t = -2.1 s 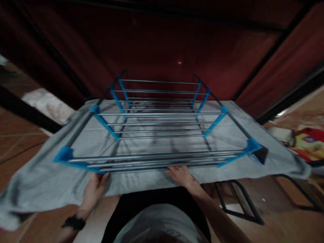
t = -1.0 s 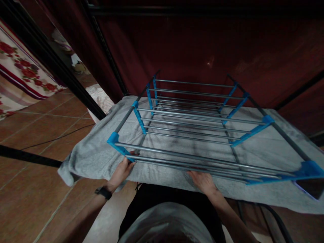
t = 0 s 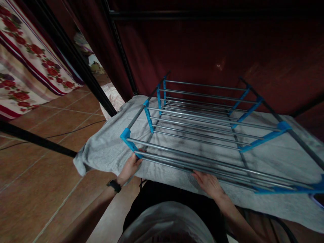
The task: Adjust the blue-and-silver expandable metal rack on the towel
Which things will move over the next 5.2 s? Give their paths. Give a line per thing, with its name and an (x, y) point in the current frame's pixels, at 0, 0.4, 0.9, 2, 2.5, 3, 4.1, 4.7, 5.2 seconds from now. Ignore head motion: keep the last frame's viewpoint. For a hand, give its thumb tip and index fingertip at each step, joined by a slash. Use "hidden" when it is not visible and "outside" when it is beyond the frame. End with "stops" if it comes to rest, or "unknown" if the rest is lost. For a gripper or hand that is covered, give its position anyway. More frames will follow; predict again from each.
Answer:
blue-and-silver metal rack: (195, 132) (196, 131) (196, 131) (196, 129) (197, 128) (200, 127) (199, 126) (198, 127) (194, 132)
right hand: (195, 175)/(193, 173) (195, 175)/(192, 172) (195, 176)/(192, 173) (192, 174)/(193, 174) (213, 185)/(209, 177) (260, 196)/(260, 187) (254, 190)/(258, 191) (254, 190)/(257, 191) (230, 201)/(233, 193)

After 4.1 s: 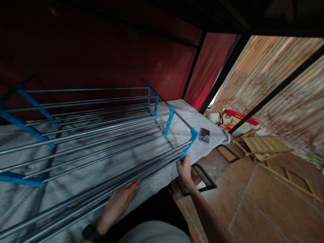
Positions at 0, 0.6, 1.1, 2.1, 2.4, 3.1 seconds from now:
blue-and-silver metal rack: (120, 138) (120, 140) (113, 149) (95, 156) stops
left hand: (134, 189)/(140, 181) (136, 190)/(140, 181) (103, 228)/(116, 208) outside outside outside
right hand: (180, 161)/(182, 161) (180, 162)/(181, 161) (170, 185)/(169, 177) (80, 217)/(60, 219) (80, 214)/(58, 217) (67, 225)/(57, 219)

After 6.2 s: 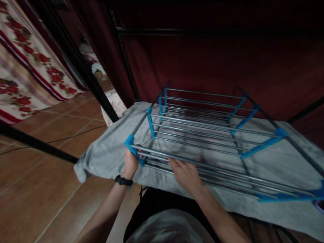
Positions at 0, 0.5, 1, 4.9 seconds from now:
blue-and-silver metal rack: (193, 138) (192, 137) (192, 137) (213, 132)
right hand: (173, 166)/(167, 159) (171, 167)/(166, 160) (173, 179)/(164, 171) (295, 194)/(291, 182)

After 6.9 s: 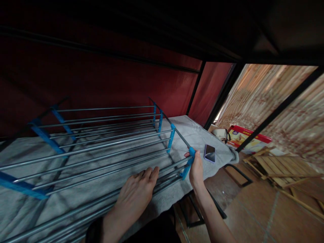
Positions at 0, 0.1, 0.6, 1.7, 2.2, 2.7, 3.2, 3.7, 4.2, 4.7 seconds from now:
left hand: (147, 180)/(158, 169) (147, 180)/(158, 170) (153, 177)/(158, 171) (154, 178)/(158, 171) (105, 231)/(126, 211) (126, 217)/(134, 203) (139, 202)/(144, 194) (139, 200)/(144, 191) stops
right hand: (199, 153)/(186, 156) (199, 153)/(186, 155) (195, 139)/(183, 145) (195, 138)/(181, 144) (193, 158)/(187, 161) (187, 177)/(185, 172) (185, 178)/(183, 172) (183, 174)/(183, 170) (184, 175)/(183, 171) (186, 175)/(184, 173)

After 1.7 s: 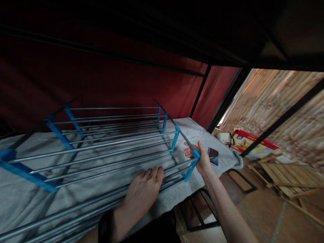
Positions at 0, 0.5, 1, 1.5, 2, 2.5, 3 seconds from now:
left hand: (159, 177)/(162, 170) (111, 225)/(131, 208) (130, 214)/(138, 200) (142, 200)/(147, 192) (143, 198)/(148, 190) stops
right hand: (200, 140)/(185, 145) (197, 160)/(191, 162) (190, 179)/(188, 174) (188, 180)/(186, 174) (186, 175)/(186, 172) (187, 176)/(186, 172) (190, 177)/(187, 175)

